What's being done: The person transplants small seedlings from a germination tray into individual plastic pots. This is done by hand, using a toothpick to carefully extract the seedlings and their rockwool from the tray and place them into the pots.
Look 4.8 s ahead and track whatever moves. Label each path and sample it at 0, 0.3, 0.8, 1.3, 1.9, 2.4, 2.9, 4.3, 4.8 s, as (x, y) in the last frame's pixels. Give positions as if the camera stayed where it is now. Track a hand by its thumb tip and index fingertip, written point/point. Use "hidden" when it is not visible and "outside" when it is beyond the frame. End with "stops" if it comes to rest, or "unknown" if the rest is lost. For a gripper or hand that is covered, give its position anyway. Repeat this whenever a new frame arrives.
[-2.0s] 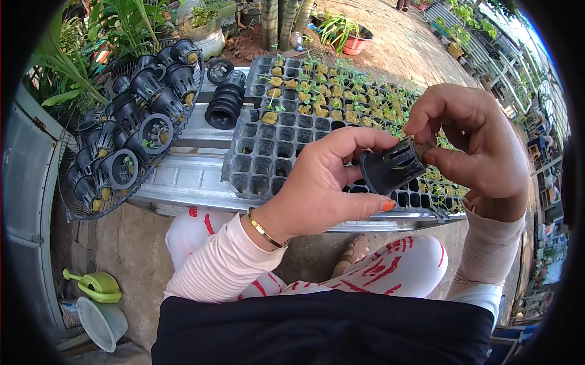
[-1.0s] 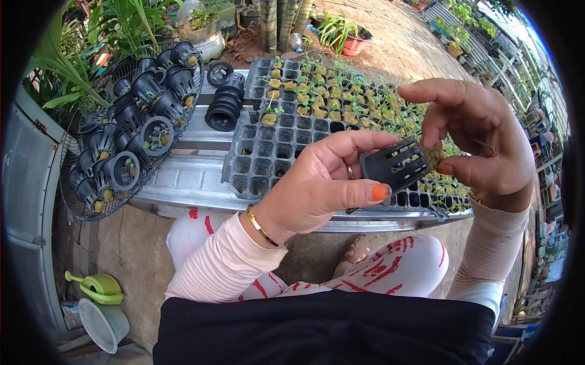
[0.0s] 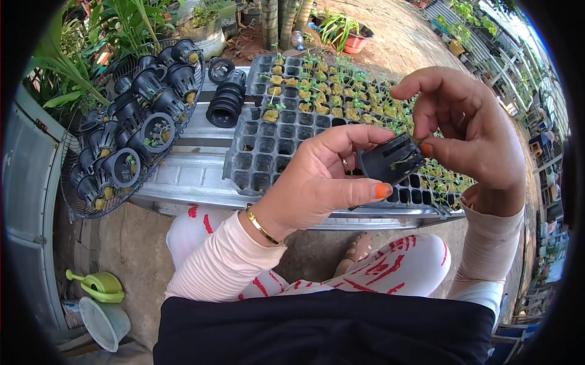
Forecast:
black slotted plastic net pot: (390, 161) (391, 155) (391, 158) (389, 163) (383, 147) (374, 140) (365, 133) (372, 138) (377, 149)
seedling in rockwool cube: (420, 144) (420, 140) (430, 145) (423, 147) (416, 128) (403, 120) (398, 116) (406, 127) (380, 145)
wooden toothpick: hidden hidden hidden hidden hidden (455, 91) (451, 90) (457, 114) (478, 130)
left hand: (386, 192)/(389, 136) (382, 181)/(386, 131) (378, 177)/(387, 131) (379, 181)/(388, 137) (381, 187)/(379, 122) (377, 179)/(373, 118) (363, 166)/(361, 112) (371, 181)/(358, 106) (377, 187)/(363, 98)
right hand: (433, 154)/(399, 91) (435, 157)/(404, 81) (447, 173)/(406, 68) (435, 164)/(406, 68) (423, 148)/(399, 48) (410, 131)/(381, 47) (405, 128)/(388, 48) (409, 130)/(403, 43) (403, 183)/(393, 112)

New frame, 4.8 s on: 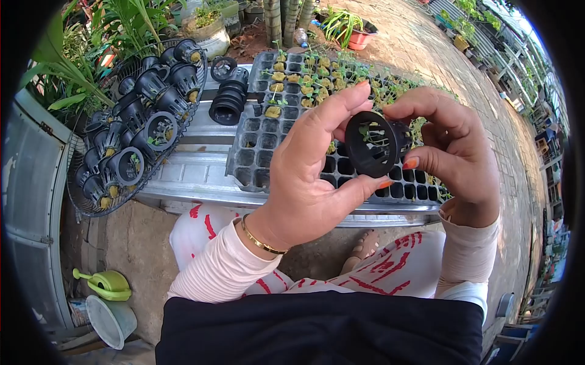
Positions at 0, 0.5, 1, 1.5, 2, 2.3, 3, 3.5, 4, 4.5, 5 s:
black slotted plastic net pot: (377, 143) (369, 141) (378, 143) (385, 151) (394, 151) (361, 139) (358, 156) (332, 143) (370, 188) (381, 196) (377, 192)
seedling in rockwool cube: (380, 139) (368, 128) (374, 133) (380, 140) (386, 143) (352, 128) (358, 141) (329, 129) (378, 155) (387, 168) (384, 163)
wooden toothpick: (481, 121) (499, 135) (442, 175) (418, 155) (413, 141) (441, 150) (479, 145) (502, 142) (443, 123) (440, 140) (437, 146)
left hand: (378, 182)/(360, 90) (368, 164)/(354, 64) (381, 172)/(357, 70) (383, 180)/(364, 75) (394, 177)/(353, 77) (331, 138)/(337, 95) (317, 121)/(349, 109) (296, 108)/(326, 103) (370, 136)/(386, 135) (398, 154)/(383, 126) (395, 154)/(380, 122)
right hand: (405, 177)/(393, 105) (492, 132)/(446, 136) (452, 238)/(461, 194) (432, 205)/(421, 173) (418, 163)/(423, 144) (463, 196)/(447, 164) (431, 176)/(447, 161) (542, 211)/(521, 163) (436, 129)/(441, 113) (430, 146)/(437, 132) (421, 157)/(441, 137)

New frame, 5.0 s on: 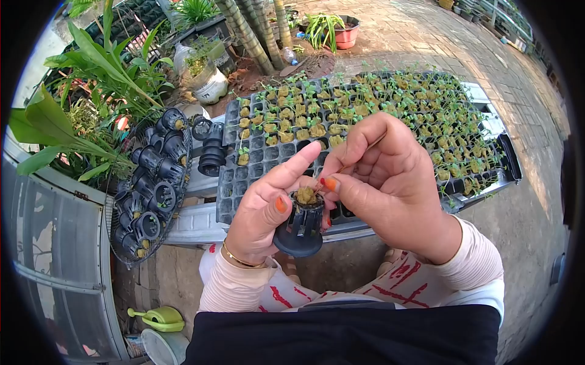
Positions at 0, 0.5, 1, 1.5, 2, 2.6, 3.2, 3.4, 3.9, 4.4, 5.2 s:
black slotted plastic net pot: (301, 225) (298, 227) (301, 223) (298, 228) (299, 226) (299, 224) (298, 187) (291, 179) (271, 137) (278, 148) (153, 157)
seedling in rockwool cube: (306, 195) (304, 197) (307, 192) (304, 198) (303, 195) (303, 194) (292, 179) (285, 172) (272, 152) (287, 174) (166, 174)
wooden toothpick: (351, 164) (348, 160) (349, 159) (350, 159) (350, 158) (349, 159) (378, 110) (377, 106) (384, 87) hidden hidden
left hand: (281, 197)/(315, 147) (276, 199)/(312, 147) (285, 194)/(315, 146) (275, 199)/(313, 147) (275, 197)/(312, 144) (277, 193)/(313, 146) (246, 158)/(292, 136) (246, 157)/(286, 140) (220, 144)/(284, 126) (237, 151)/(295, 139) (129, 172)/(166, 152)
right hand: (333, 184)/(353, 153) (336, 176)/(355, 140) (332, 186)/(349, 163) (334, 177)/(355, 146) (335, 174)/(356, 139) (337, 183)/(356, 148) (378, 101)/(365, 68) (383, 90)/(361, 64) (360, 103)/(336, 75) (285, 148)/(285, 130) (144, 158)/(160, 140)

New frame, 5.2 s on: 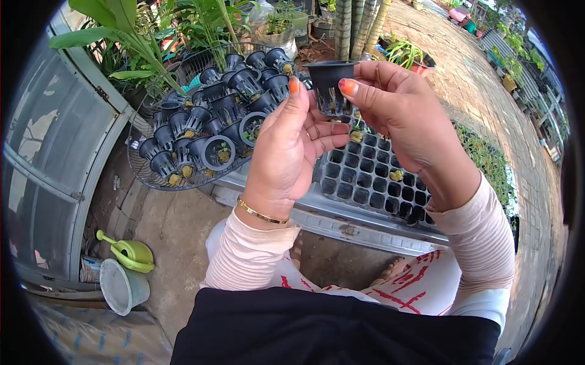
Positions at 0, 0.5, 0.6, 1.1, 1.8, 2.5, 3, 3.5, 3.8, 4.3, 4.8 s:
black slotted plastic net pot: (332, 89) (190, 81) (185, 90) (198, 107) hidden hidden hidden hidden hidden hidden hidden
seedling in rockwool cube: (336, 113) (194, 105) (187, 111) hidden hidden hidden hidden hidden hidden hidden hidden
wooden toothpick: hidden hidden hidden (423, 82) (432, 139) (432, 179) (381, 142) (383, 136) (372, 135) (364, 136) (364, 137)
left hand: (288, 82)/(333, 91) (186, 84)/(190, 81) (181, 93)/(181, 95) (203, 113)/(184, 107) (338, 161)/(330, 138) (338, 176)/(329, 150) (344, 154)/(350, 137) stops
right hand: (343, 85)/(342, 79) (201, 73)/(218, 69) (207, 71)/(221, 67) (416, 25)/(393, 30) (463, 184)/(461, 174) (443, 181)/(440, 176) (394, 145)/(391, 140) (396, 134)/(391, 130) (379, 126)/(377, 125) (369, 125)/(367, 125) (370, 119)/(365, 126)

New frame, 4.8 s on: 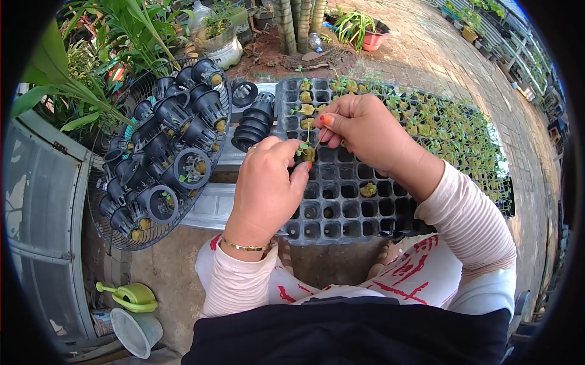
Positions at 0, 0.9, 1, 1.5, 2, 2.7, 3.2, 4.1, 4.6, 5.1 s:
wooden toothpick: (319, 141) (425, 181) (423, 179) (422, 200) (404, 200) (405, 201) (426, 179) (443, 164) (446, 168) (448, 172)
seedling in rockwool cube: (308, 154) (346, 178) (352, 185) (366, 187) (369, 186) (369, 186) (358, 178) (313, 146) (314, 153) (313, 153)
left hand: (299, 168)/(299, 150) (339, 189)/(339, 165) (348, 199)/(343, 168) (365, 200)/(357, 165) (368, 201)/(359, 169) (368, 205)/(366, 164) (356, 192)/(356, 156) (311, 156)/(310, 137) (308, 164)/(311, 143) (302, 167)/(306, 147)
right hand: (321, 117)/(318, 127) (450, 195)/(443, 185) (442, 199)/(442, 187) (437, 219)/(442, 209) (420, 222)/(425, 210) (419, 229)/(427, 211) (438, 197)/(446, 187) (454, 183)/(460, 173) unknown

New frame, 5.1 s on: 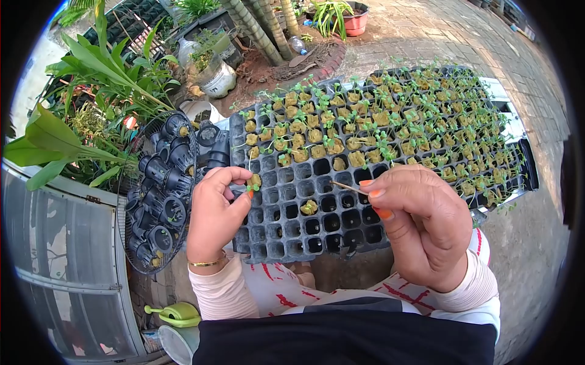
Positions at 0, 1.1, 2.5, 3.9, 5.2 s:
wooden toothpick: (350, 188) (502, 175) hidden (482, 219) hidden
seedling in rockwool cube: hidden (456, 208) (450, 200) (385, 236) (332, 281)
left hand: (245, 196)/(247, 177) (370, 257)/(374, 238) (436, 215)/(437, 196) (367, 238)/(369, 217) (329, 275)/(342, 254)
right hand: (379, 206)/(375, 197) (495, 174)/(497, 157) (465, 188)/(458, 187) (492, 213)/(485, 181) (349, 264)/(353, 257)

